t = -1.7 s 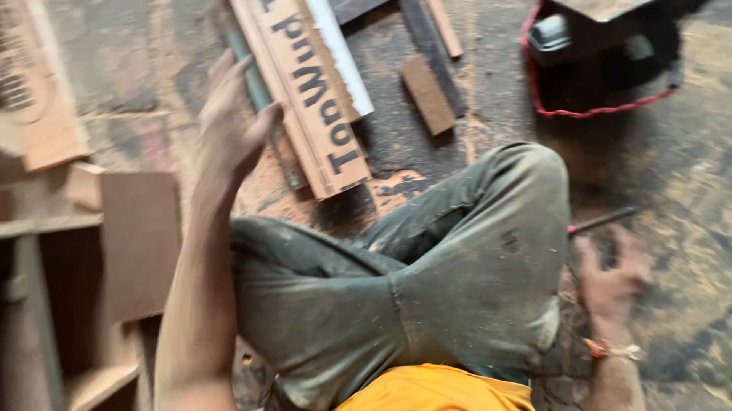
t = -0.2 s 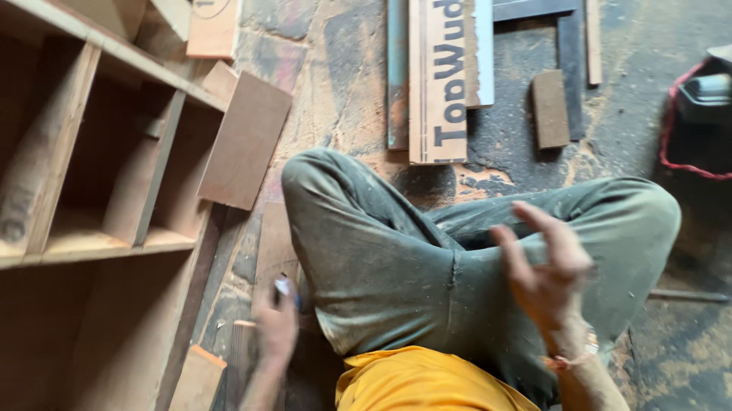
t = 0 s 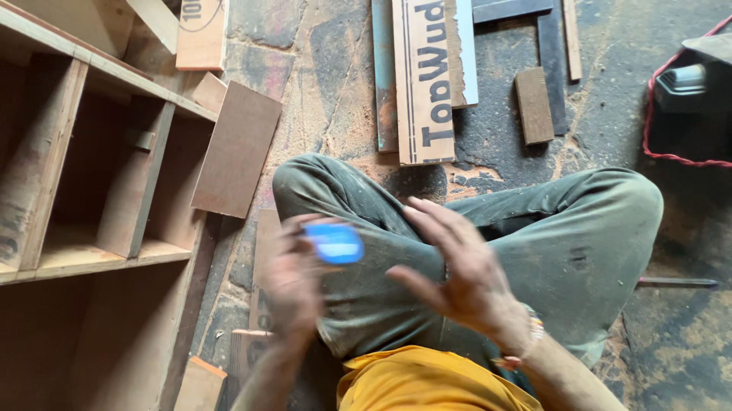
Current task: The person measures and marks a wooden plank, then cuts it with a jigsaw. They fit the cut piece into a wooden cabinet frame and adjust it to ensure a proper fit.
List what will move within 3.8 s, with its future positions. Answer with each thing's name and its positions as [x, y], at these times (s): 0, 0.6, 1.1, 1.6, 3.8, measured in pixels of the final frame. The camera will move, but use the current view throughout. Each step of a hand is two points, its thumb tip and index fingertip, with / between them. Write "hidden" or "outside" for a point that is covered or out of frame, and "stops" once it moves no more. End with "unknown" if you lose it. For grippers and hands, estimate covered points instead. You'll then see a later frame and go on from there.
blue tape measure: [334, 243] [614, 165] [547, 147] [554, 129] hidden
left hand: [308, 250]/[314, 224] [418, 184]/[403, 189] [393, 125]/[377, 130] [410, 94]/[401, 97] unknown
right hand: [402, 269]/[419, 212] [577, 175]/[587, 164] [521, 159]/[530, 153] [526, 134]/[536, 129] [537, 186]/[550, 181]

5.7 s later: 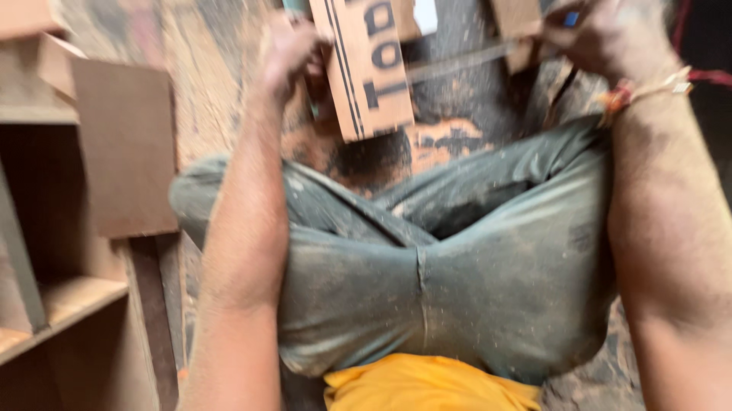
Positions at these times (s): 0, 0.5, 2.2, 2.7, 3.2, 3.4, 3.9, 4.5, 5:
blue tape measure: [567, 21] outside hidden hidden hidden outside stops
handheld power saw with red cord: hidden outside hidden outside outside outside outside [483, 4] outside
long plywood plank printed TopWud: [360, 51] outside outside stops
left hand: [326, 28]/[331, 30] [330, 32]/[309, 17] outside outside unknown
right hand: [528, 35]/[555, 21] [666, 101]/[720, 49] unknown

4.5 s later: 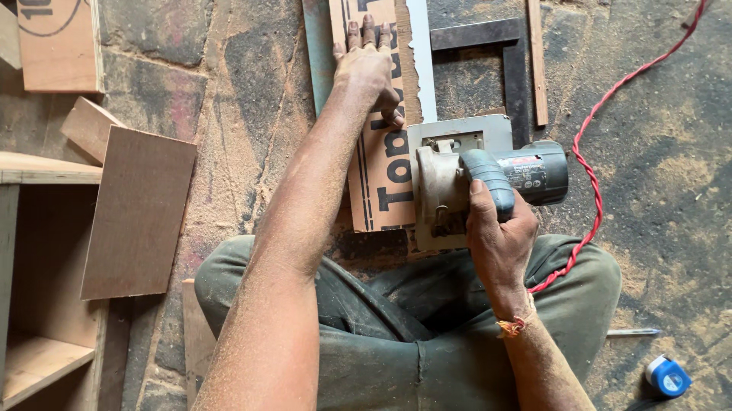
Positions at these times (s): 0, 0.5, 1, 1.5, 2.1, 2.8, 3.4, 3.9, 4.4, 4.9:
handheld power saw with red cord: [480, 180] [479, 169] [476, 152] [471, 130] [470, 101] [463, 60] [461, 29] [459, 3] outside outside
left hand: [394, 117]/[379, 21] [399, 121]/[380, 22] [401, 124]/[379, 20] [392, 116]/[381, 18] [397, 107]/[384, 15] [398, 103]/[384, 9] [400, 103]/[385, 5] [401, 100]/[385, 6] [400, 101]/[384, 49] [404, 82]/outside
right hand: [479, 184]/[472, 204] [484, 163]/[475, 191] [478, 141]/[473, 165] [477, 108]/[471, 132] [477, 66]/[469, 93] [470, 10]/[464, 43] outside outside outside outside

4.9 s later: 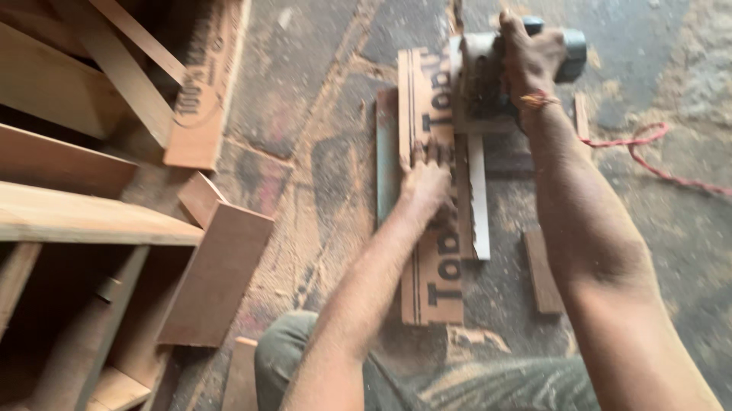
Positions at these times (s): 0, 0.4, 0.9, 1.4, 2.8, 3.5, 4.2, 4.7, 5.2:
handheld power saw with red cord: [509, 69] [610, 25] [651, 69] [651, 69] [651, 69] hidden hidden hidden hidden
plain brown wooden panel: [463, 194] [463, 194] [463, 194] [458, 194] [392, 182] [76, 332] [122, 321] [87, 305] [82, 305]
white-faced narrow wood strip: [479, 194] [479, 194] [479, 194] [485, 192] [479, 240] stops
left hand: [459, 200]/[446, 133] [453, 221]/[444, 139] [454, 216]/[450, 140] [454, 197]/[395, 152] [393, 244]/[376, 234] outside outside [59, 392]/[22, 393] [51, 384]/outside
right hand: outside/[509, 32] outside outside [460, 260]/[476, 256] [526, 271]/[537, 256] [514, 256]/[524, 251] [510, 254]/[520, 249] [506, 256]/[515, 248] [501, 255]/[511, 245]

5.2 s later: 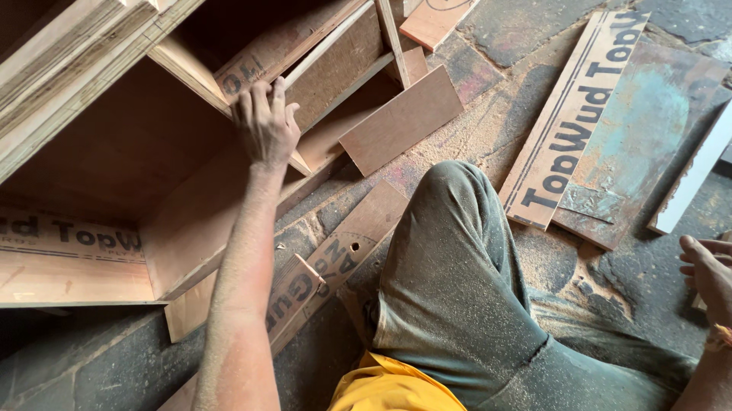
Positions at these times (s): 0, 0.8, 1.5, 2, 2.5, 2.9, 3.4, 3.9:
plain brown wooden panel: [328, 69] [321, 79] [326, 80] [327, 79] [321, 84] [320, 80] [321, 76] [325, 72]
left hand: [294, 99]/[275, 83] [282, 124]/[288, 95] [281, 121]/[281, 94] [286, 117]/[286, 92] [294, 107]/[293, 79] [302, 93]/[308, 59] [308, 94]/[314, 61] [311, 90]/[315, 61]
right hand: [679, 227]/[689, 231] [657, 229]/[676, 237] stops

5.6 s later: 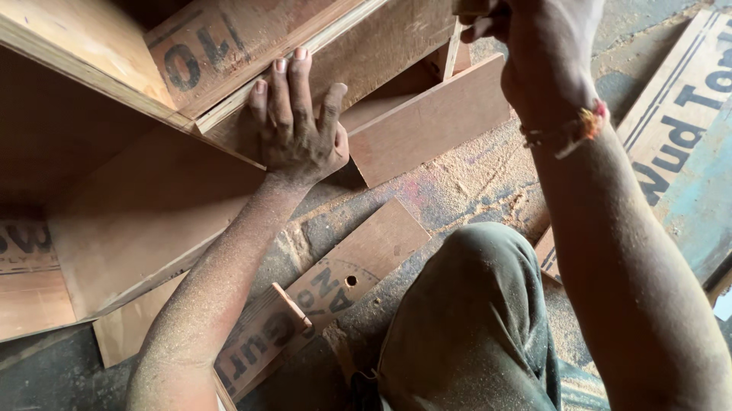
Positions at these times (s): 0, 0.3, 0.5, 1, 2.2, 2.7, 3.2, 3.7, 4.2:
plain brown wooden panel: [337, 69] [334, 69] [335, 69] [339, 73] [310, 107] [327, 90] [334, 89] [330, 75] [337, 53]
small flat wood piece: hidden [481, 8] [482, 6] [454, 7] [273, 113] [271, 106] [505, 176] [499, 194] [499, 194]
left hand: [310, 111]/[331, 73] [312, 115]/[332, 75] [313, 116]/[332, 80] [326, 89]/[328, 71] [250, 137]/[247, 136] [250, 135]/[251, 138] [239, 135]/[237, 142] [247, 127]/[205, 125] [244, 111]/[188, 116]

